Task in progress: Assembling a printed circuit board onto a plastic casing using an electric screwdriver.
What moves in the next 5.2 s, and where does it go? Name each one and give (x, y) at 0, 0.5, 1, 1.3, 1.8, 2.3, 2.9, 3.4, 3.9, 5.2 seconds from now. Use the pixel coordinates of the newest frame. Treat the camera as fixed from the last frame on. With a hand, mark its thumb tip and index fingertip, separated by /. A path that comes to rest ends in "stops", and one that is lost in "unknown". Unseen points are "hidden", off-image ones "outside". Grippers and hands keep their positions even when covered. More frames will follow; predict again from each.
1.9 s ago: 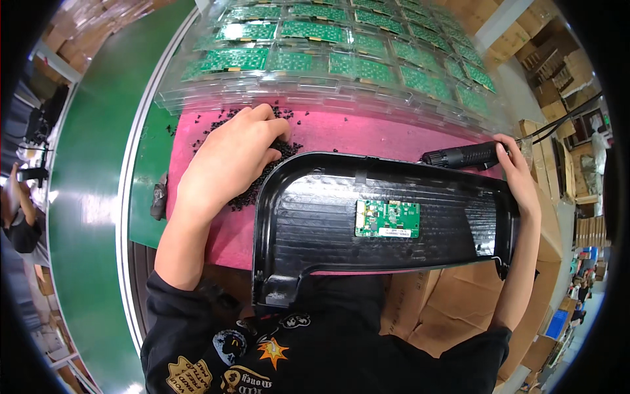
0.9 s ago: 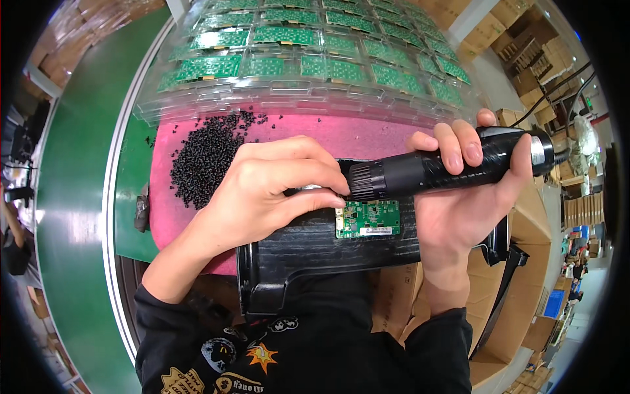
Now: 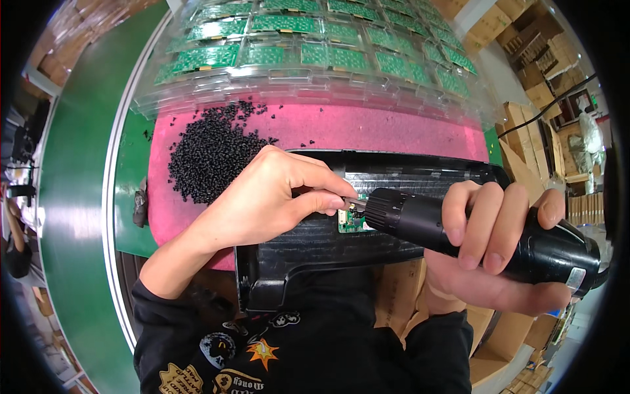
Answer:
black electric screwdriver: (477, 232) (505, 199) (500, 195) (494, 183) (493, 205) (470, 242) (464, 217) (460, 204) (435, 180) (454, 227)
left hand: (337, 204)/(350, 195) (322, 200)/(340, 192) (315, 211)/(349, 206) (307, 212)/(347, 207) (315, 210)/(350, 202) (341, 209)/(358, 189) (331, 204)/(342, 184) (329, 196)/(328, 187) (324, 194)/(322, 186) (329, 201)/(344, 189)
right hand: (564, 314)/(552, 205) (567, 224)/(518, 153) (557, 207)/(503, 149) (539, 194)/(480, 144) (549, 247)/(506, 163) (540, 338)/(549, 238) (545, 300)/(508, 175) (529, 300)/(470, 165) (491, 205)/(407, 138) (515, 290)/(445, 191)

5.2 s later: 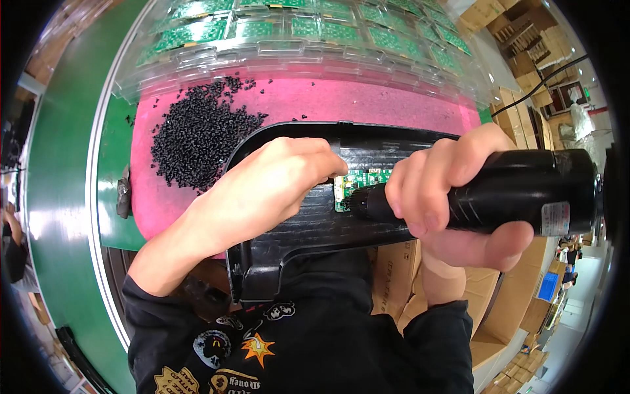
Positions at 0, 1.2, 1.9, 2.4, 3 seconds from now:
black electric screwdriver: (472, 197) (469, 183) (481, 217) (514, 209) (504, 201)
left hand: (325, 179)/(341, 165) (330, 175)/(340, 151) (339, 204)/(362, 176) (331, 212)/(335, 100) (297, 124)/(291, 100)
right hand: (540, 262)/(459, 160) (513, 256)/(402, 145) (561, 314)/(538, 197) (567, 253)/(515, 157) (536, 237)/(476, 153)

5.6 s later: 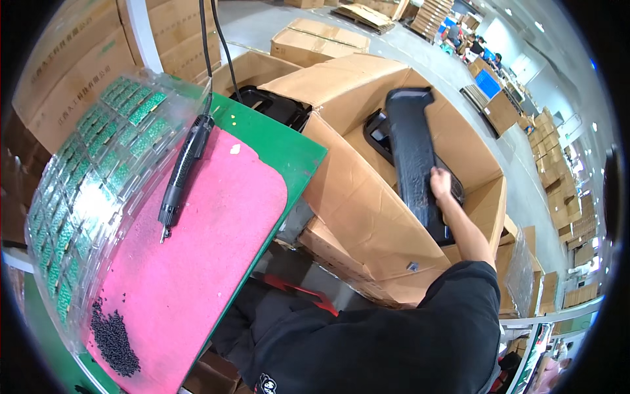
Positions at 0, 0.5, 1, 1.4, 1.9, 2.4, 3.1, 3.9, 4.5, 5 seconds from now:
black plastic casing: (417, 158) (367, 119) (222, 262) (210, 270) (197, 281) (188, 288) stops
green circuit board: hidden hidden (143, 114) (143, 114) (136, 127) (112, 293) (122, 306) (110, 309) (148, 317) (175, 329)
right hand: (430, 166)/(428, 169) (437, 85)/(418, 91) (238, 270)/(239, 272) (165, 117)/(168, 106) (154, 119)/(154, 106) (110, 250)/(103, 260) (137, 300)/(121, 277) (159, 295)/(142, 274) (183, 304)/(164, 288) (210, 316)/(175, 295)

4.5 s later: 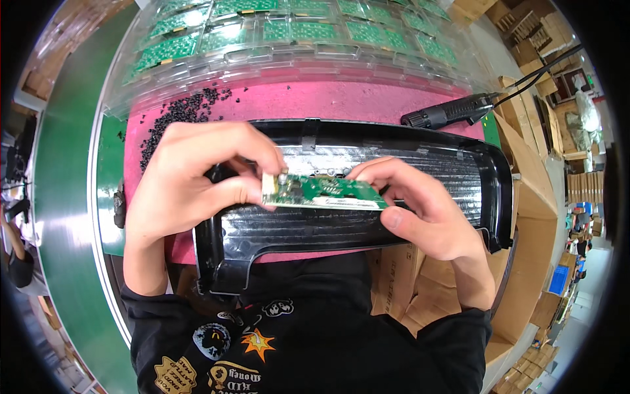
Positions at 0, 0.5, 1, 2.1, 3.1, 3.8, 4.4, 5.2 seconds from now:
black electric screwdriver: (449, 112) (449, 112) (449, 112) (449, 112) (449, 115) (503, 82) (568, 228) (593, 284)
green circuit board: (323, 193) (325, 228) (306, 234) (347, 187) stops
left hand: (271, 196)/(263, 173) (273, 269)/(287, 212) (253, 269)/(279, 213) (294, 217)/(314, 166) (206, 127)/(208, 103) (201, 102)/(202, 95) (279, 173)/(279, 161) (298, 200)/(300, 184)
right hand: (371, 219)/(358, 178) (373, 251)/(364, 198) (355, 258)/(348, 201) (382, 216)/(389, 173) (482, 111)/(478, 93) (543, 59)/(497, 22) unknown

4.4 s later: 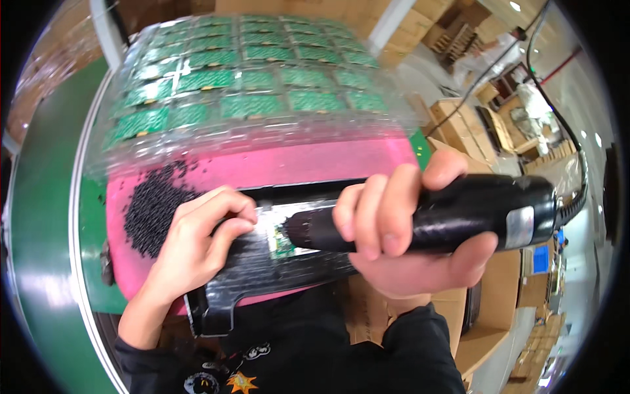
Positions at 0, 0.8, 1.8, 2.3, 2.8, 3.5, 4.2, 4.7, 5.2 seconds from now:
black electric screwdriver: (423, 219) (442, 239) (388, 239) (374, 242) (410, 194) (393, 179) (347, 236) (322, 217) (324, 190)
left hand: (247, 227)/(246, 218) (264, 247)/(265, 234) (277, 248)/(283, 236) (272, 252)/(274, 240) (261, 243)/(273, 228) (245, 247)/(274, 233) (271, 243)/(274, 230) (259, 238)/(263, 227) (253, 222)/(254, 213)
right hand: (508, 262)/(438, 161) (484, 309)/(434, 210) (503, 266)/(451, 187) (492, 274)/(443, 186) (473, 196)/(407, 148) (402, 184)/(354, 154) (482, 292)/(429, 193) (412, 256)/(337, 169) (350, 190)/(294, 153)

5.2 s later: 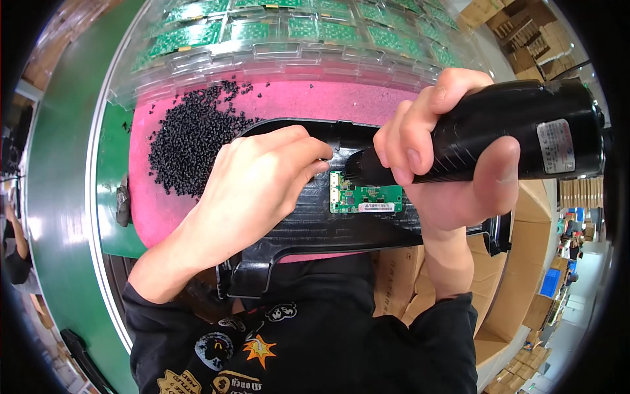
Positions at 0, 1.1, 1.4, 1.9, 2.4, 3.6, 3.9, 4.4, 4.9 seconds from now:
black electric screwdriver: (472, 141) (487, 216) (468, 200) (464, 196) (467, 202) (510, 203) (508, 170) (468, 122) (468, 122)
black plastic casing: (362, 193) (362, 193) (362, 193) (362, 193) (362, 193) (362, 193) (364, 190) (390, 201) hidden
left hand: (316, 164)/(320, 155) (332, 197)/(335, 182) (329, 181)/(335, 164) (326, 178)/(312, 174) (320, 197)/(322, 181) (275, 110)/(262, 79) (285, 147)/(294, 117) (281, 157)/(287, 139) (45, 279)/(24, 253)
right hand: (524, 153)/(412, 84) (555, 341)/(527, 183) (539, 267)/(434, 152) (483, 271)/(409, 153) (469, 299)/(397, 161) (540, 221)/(488, 158) (541, 164)/(490, 136) (557, 175)/(561, 159) (470, 260)/(485, 258)

